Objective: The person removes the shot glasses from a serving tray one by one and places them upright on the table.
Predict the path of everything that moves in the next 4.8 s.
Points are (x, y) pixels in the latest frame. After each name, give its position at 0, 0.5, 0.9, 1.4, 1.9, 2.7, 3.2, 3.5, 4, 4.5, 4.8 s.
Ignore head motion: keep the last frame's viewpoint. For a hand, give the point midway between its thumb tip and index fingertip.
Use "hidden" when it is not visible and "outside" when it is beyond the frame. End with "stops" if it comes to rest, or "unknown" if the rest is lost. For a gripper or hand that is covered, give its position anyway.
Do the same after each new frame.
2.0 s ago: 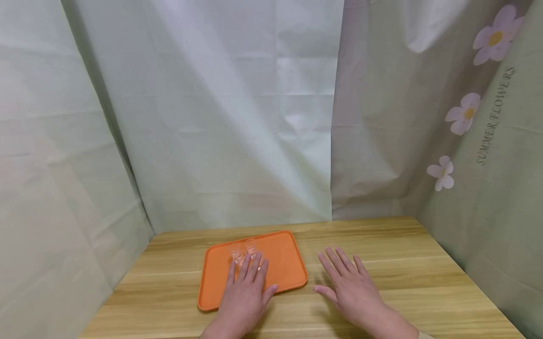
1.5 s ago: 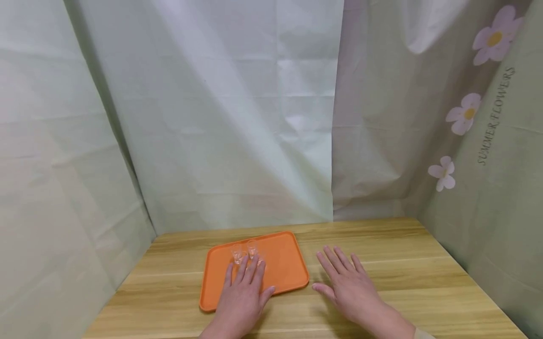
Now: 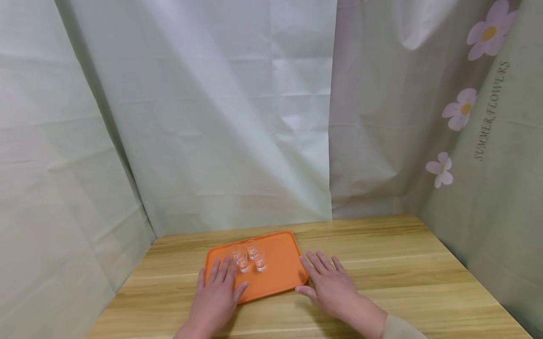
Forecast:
orange serving tray: (255, 268) (255, 268) (255, 268) (255, 268) (253, 269) (253, 269) (257, 270) (260, 270) (266, 269) (272, 270) (276, 270)
clear shot glass: (260, 263) (260, 263) (260, 263) (260, 263) (260, 263) (260, 263) (264, 264) (266, 265) (272, 265) (279, 265) (283, 265)
clear shot glass: (253, 251) (253, 251) (253, 251) (253, 251) (253, 251) (252, 252) (256, 252) (258, 252) (264, 252) (270, 253) (275, 252)
clear shot glass: (243, 264) (243, 264) (243, 264) (243, 264) (243, 264) (243, 264) (247, 264) (249, 264) (255, 265) (262, 264) (265, 264)
clear shot glass: (238, 255) (238, 255) (238, 255) (238, 255) (238, 255) (237, 256) (241, 256) (243, 256) (249, 256) (255, 256) (259, 255)
left hand: (231, 274) (224, 274) (218, 277) (214, 280) (212, 284) (209, 286) unknown
right hand: (290, 275) (286, 276) (285, 282) (283, 287) unknown

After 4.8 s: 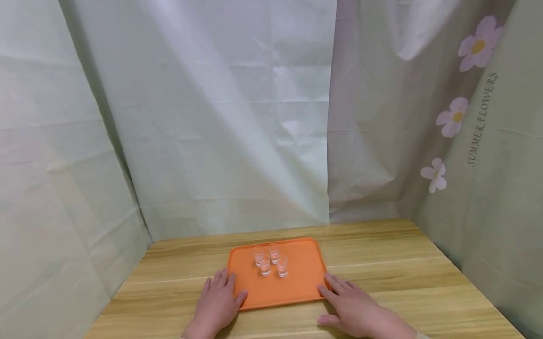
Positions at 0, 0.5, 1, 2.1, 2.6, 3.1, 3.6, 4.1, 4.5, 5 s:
orange serving tray: (276, 273) (282, 274) (286, 274) stops
clear shot glass: (283, 268) (288, 269) (293, 269) (294, 269) (294, 269) (294, 268) (295, 268) (295, 268) (297, 267) (308, 258)
clear shot glass: (274, 255) (280, 256) (285, 256) stops
clear shot glass: (265, 267) (271, 267) (275, 267) stops
clear shot glass: (259, 258) (265, 258) (269, 258) stops
right hand: (308, 305) (315, 307) (321, 308) (295, 264) (288, 260) (283, 265) (283, 270) (284, 270) (285, 268) (298, 258)

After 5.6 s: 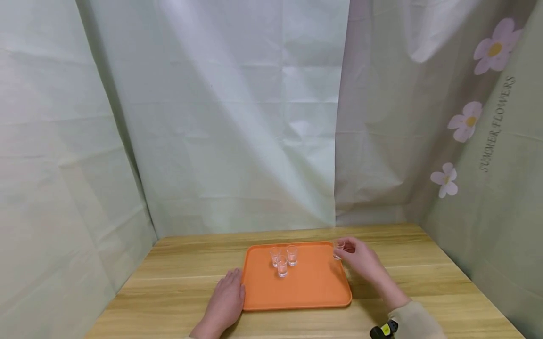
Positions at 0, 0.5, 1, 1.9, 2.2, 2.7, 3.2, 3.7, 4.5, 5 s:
clear shot glass: (338, 251) (352, 251) (357, 253) stops
right hand: (326, 248) (340, 248) (345, 250) (344, 245) (334, 236) (302, 244) (286, 251) (281, 253) stops

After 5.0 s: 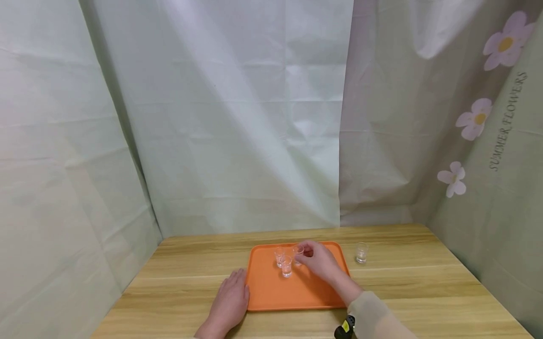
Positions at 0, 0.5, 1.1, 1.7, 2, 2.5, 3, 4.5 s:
clear shot glass: (298, 257) (312, 260) (334, 263) (355, 253) (367, 247) (377, 247) (379, 250) (376, 254)
right hand: (286, 256) (298, 259) (321, 261) (341, 249) (353, 244) (365, 244) (368, 246) (366, 249)

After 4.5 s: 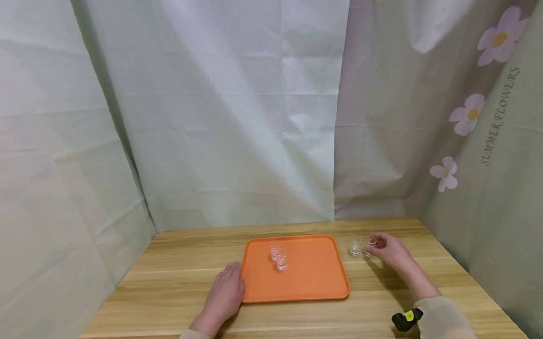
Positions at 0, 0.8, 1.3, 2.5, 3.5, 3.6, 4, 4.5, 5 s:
clear shot glass: (281, 262) (281, 262) (281, 262) (280, 261) (314, 256) (321, 255) (345, 257) (359, 262) (361, 265)
right hand: (359, 243) (325, 233) (287, 250) (269, 260) (303, 256) (310, 255) (333, 254) (347, 261) (350, 264)

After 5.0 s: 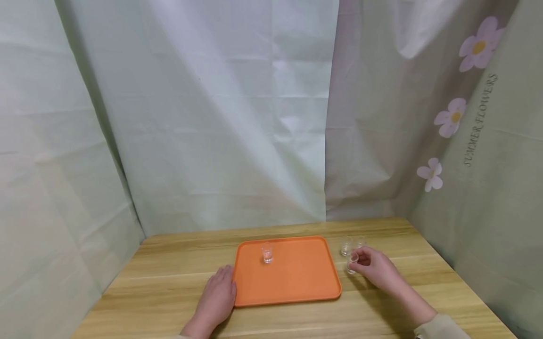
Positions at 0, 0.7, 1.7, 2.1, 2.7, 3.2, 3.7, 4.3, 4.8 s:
clear shot glass: (267, 254) (267, 254) (267, 254) (267, 254) (267, 254) (268, 255) (268, 254) (272, 255) (289, 251)
right hand: (341, 264) (340, 251) (279, 251) (268, 251) (259, 250) (256, 251) (256, 254) (259, 254) (276, 249)

